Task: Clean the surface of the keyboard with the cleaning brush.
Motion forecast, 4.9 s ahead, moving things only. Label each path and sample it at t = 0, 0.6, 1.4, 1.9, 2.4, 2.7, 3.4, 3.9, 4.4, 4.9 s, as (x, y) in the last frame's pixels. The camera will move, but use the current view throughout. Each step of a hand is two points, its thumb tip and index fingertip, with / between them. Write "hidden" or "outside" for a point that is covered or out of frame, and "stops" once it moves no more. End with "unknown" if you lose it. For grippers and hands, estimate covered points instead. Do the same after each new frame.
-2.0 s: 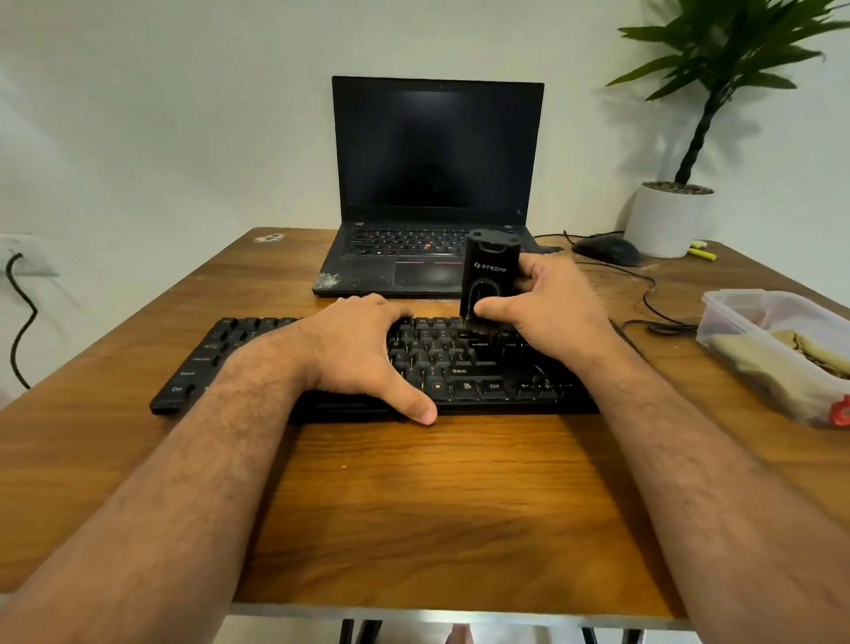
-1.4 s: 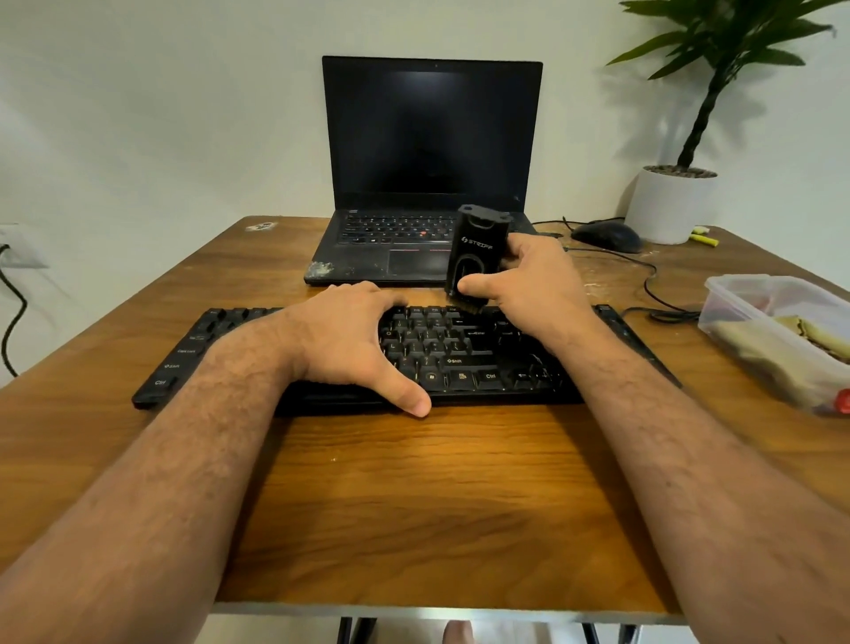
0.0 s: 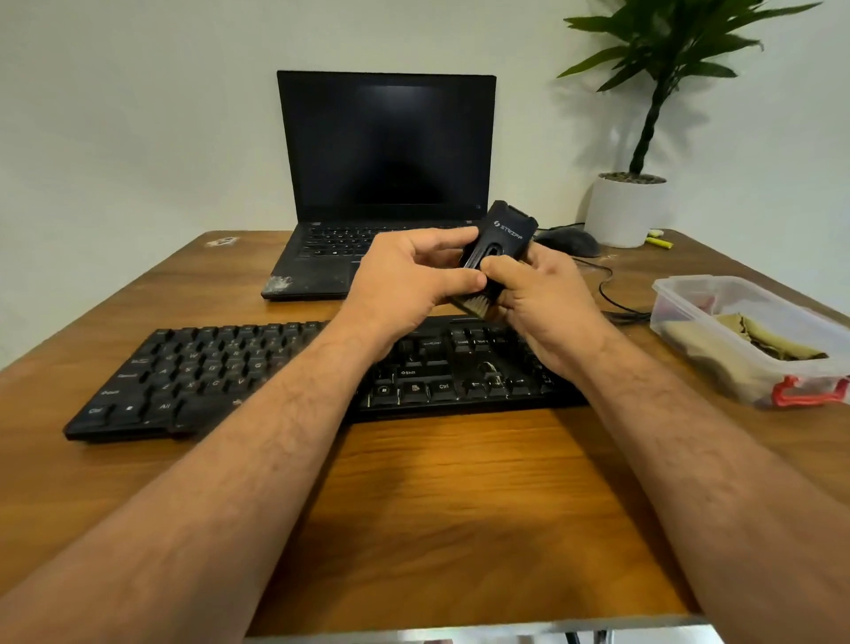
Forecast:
black cleaning brush: (495, 258) (500, 254) (487, 267) (465, 272) (487, 268) (472, 264) (500, 277) (493, 285) (478, 295) (489, 282)
left hand: (476, 287)/(472, 236) (483, 300)/(479, 228) (460, 432)/(442, 334) (468, 427)/(444, 321) (465, 425)/(441, 325) (471, 424)/(442, 319) (459, 422)/(447, 326) (459, 419)/(453, 320) (459, 424)/(452, 315) (458, 418)/(454, 324)
right hand: (478, 266)/(474, 249) (486, 272)/(482, 258) (468, 287)/(487, 242) (456, 300)/(462, 257) (472, 283)/(481, 254) (458, 274)/(467, 257) (481, 290)/(492, 264) (479, 307)/(486, 270) (469, 319)/(469, 279) (476, 307)/(480, 266)

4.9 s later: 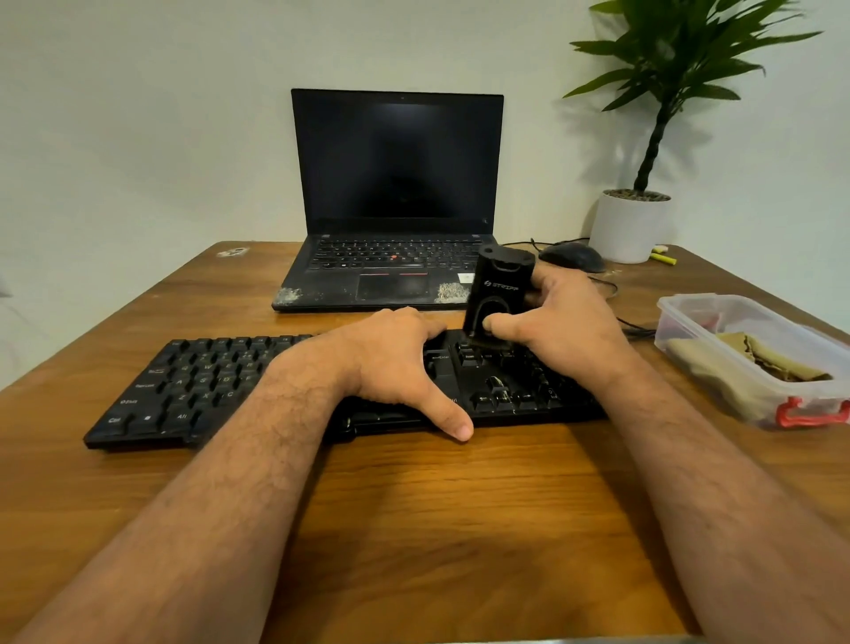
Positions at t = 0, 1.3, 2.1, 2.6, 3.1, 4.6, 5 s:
black cleaning brush: (498, 297) (475, 290) (485, 300) (506, 291) (503, 300) (515, 315) (498, 329)
left hand: (466, 432)/(463, 338) (468, 433)/(458, 324) (468, 423)/(467, 321) (462, 413)/(454, 323) (462, 414)/(451, 318) (463, 411)/(454, 319) (462, 412)/(456, 326)
right hand: (485, 322)/(489, 282) (468, 315)/(472, 276) (476, 327)/(478, 280) (493, 317)/(498, 273) (489, 323)/(491, 280) (513, 354)/(494, 306) (501, 365)/(477, 320)

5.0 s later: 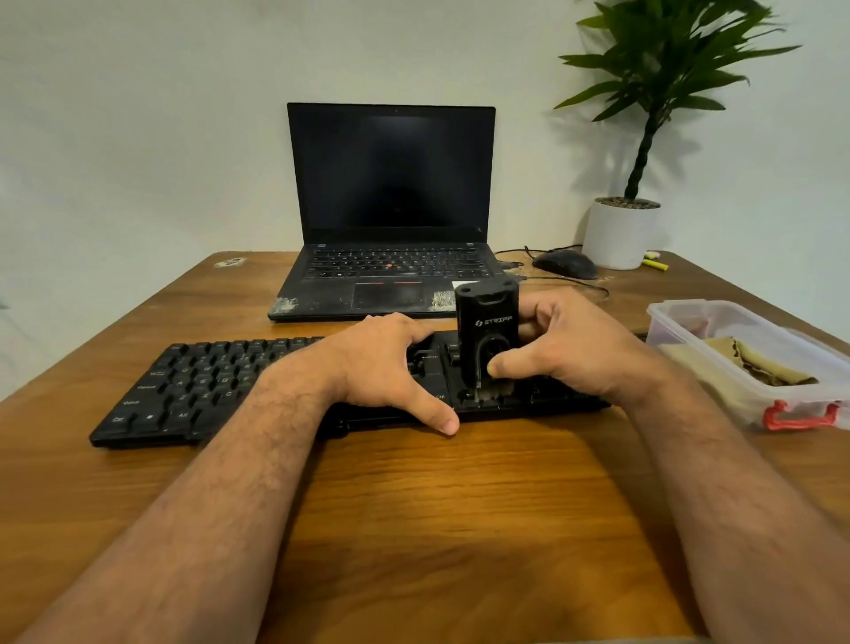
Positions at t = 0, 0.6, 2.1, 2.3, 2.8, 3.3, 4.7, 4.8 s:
black cleaning brush: (489, 337) (488, 336) (513, 312) (506, 310) (491, 299) (541, 290) (541, 300) (567, 298)
left hand: (454, 420)/(449, 334) (459, 424)/(461, 344) (458, 425)/(446, 334) (457, 426)/(443, 332) (472, 418)/(447, 335) (484, 423)/(446, 324) (481, 430)/(461, 315) (482, 430)/(460, 314)
right hand: (492, 373)/(468, 329) (496, 374)/(471, 332) (503, 347)/(495, 302) (498, 340)/(493, 296) (483, 327)/(485, 285) (530, 316)/(537, 277) (547, 330)/(546, 258) (572, 329)/(574, 258)

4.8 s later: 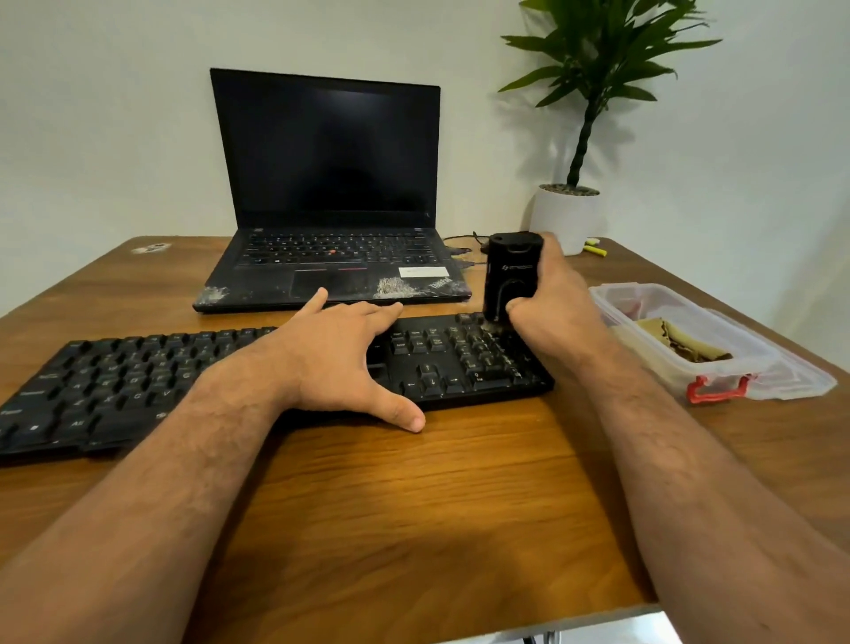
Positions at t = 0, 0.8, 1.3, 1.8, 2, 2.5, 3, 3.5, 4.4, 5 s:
black cleaning brush: (511, 281) (481, 292) (482, 297) (493, 296) (529, 287) (522, 292) (489, 304) (485, 317) (536, 312) (537, 318)
left hand: (424, 419)/(405, 300) (425, 415)/(394, 302) (425, 415)/(390, 304) (429, 413)/(387, 301) (430, 412)/(386, 300) stops
right hand: (516, 313)/(517, 241) (489, 319)/(485, 249) (491, 326)/(487, 255) (499, 324)/(496, 254) (526, 318)/(531, 249) (523, 322)/(516, 252) (496, 333)/(483, 261) (495, 340)/(477, 272) (539, 339)/(524, 266) (549, 349)/(527, 270)

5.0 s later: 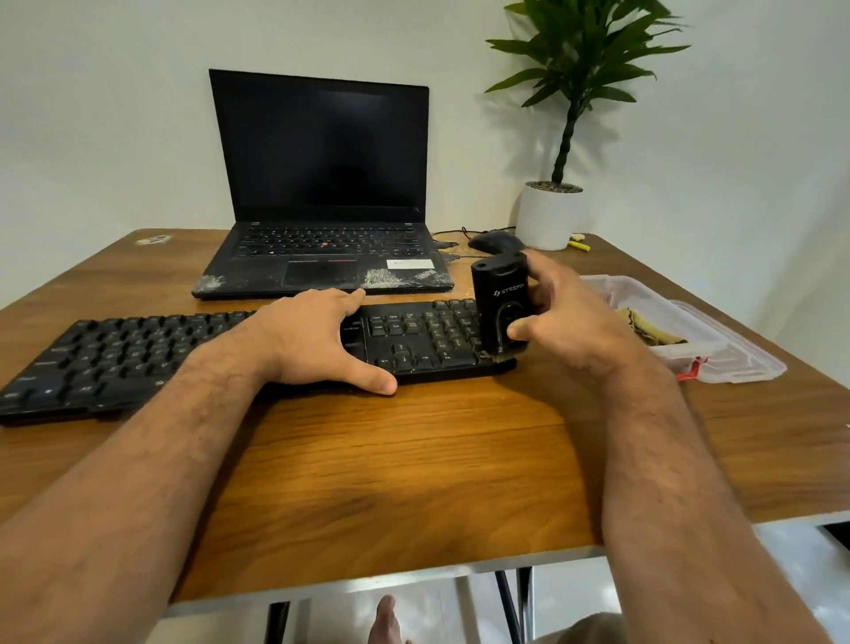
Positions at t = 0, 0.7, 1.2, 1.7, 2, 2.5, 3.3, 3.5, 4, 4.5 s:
black cleaning brush: (503, 305) (515, 300) (484, 285) (459, 266) (468, 267) (457, 269) (479, 266) (496, 275) (464, 287) (468, 290)
left hand: (401, 388)/(365, 286) (393, 389)/(362, 286) (390, 390)/(362, 289) (388, 394)/(369, 288) (391, 401)/(366, 290) (393, 402)/(373, 288) (388, 403)/(375, 289) (389, 398)/(366, 284) (376, 390)/(351, 287) (369, 381)/(345, 294)
right hand: (513, 334)/(496, 262) (518, 331)/(509, 271) (485, 311)/(483, 257) (444, 286)/(473, 232) (452, 285)/(483, 233) (451, 290)/(467, 245) (465, 291)/(477, 249) (479, 294)/(493, 254) (455, 311)/(467, 255) (458, 315)/(468, 257)

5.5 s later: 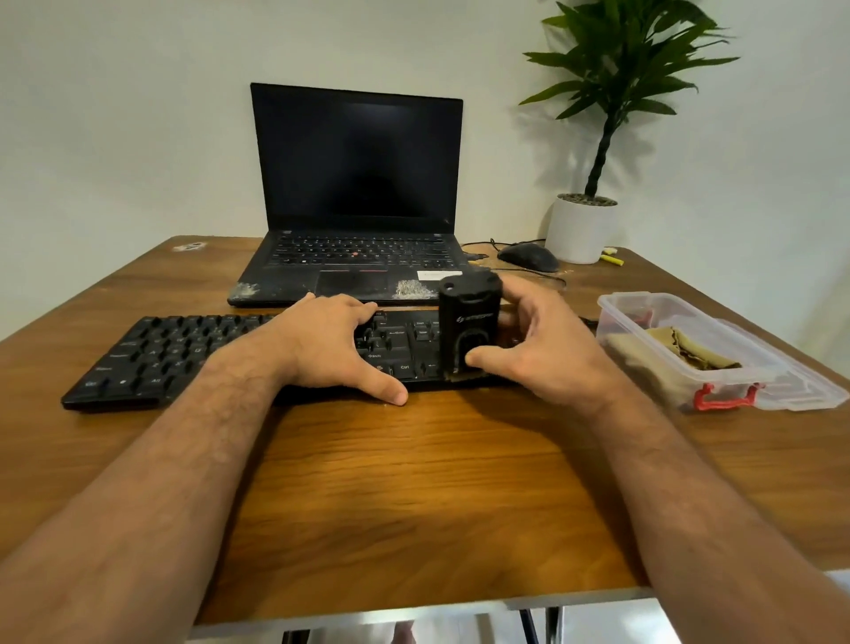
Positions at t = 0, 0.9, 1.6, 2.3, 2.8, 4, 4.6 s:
black cleaning brush: (469, 327) (458, 289) (467, 272) (507, 281) (544, 326) (506, 271) (474, 273)
left hand: (407, 393)/(379, 304) (401, 405)/(377, 308) (411, 392)/(384, 301) (417, 398)/(395, 296) (423, 400)/(390, 300) (418, 403)/(398, 288) (412, 404)/(392, 281)
right hand: (467, 356)/(457, 288) (447, 319)/(448, 269) (457, 287)/(466, 247) (500, 301)/(509, 264) (535, 351)/(548, 287) (497, 289)/(506, 252) (467, 290)/(475, 252)

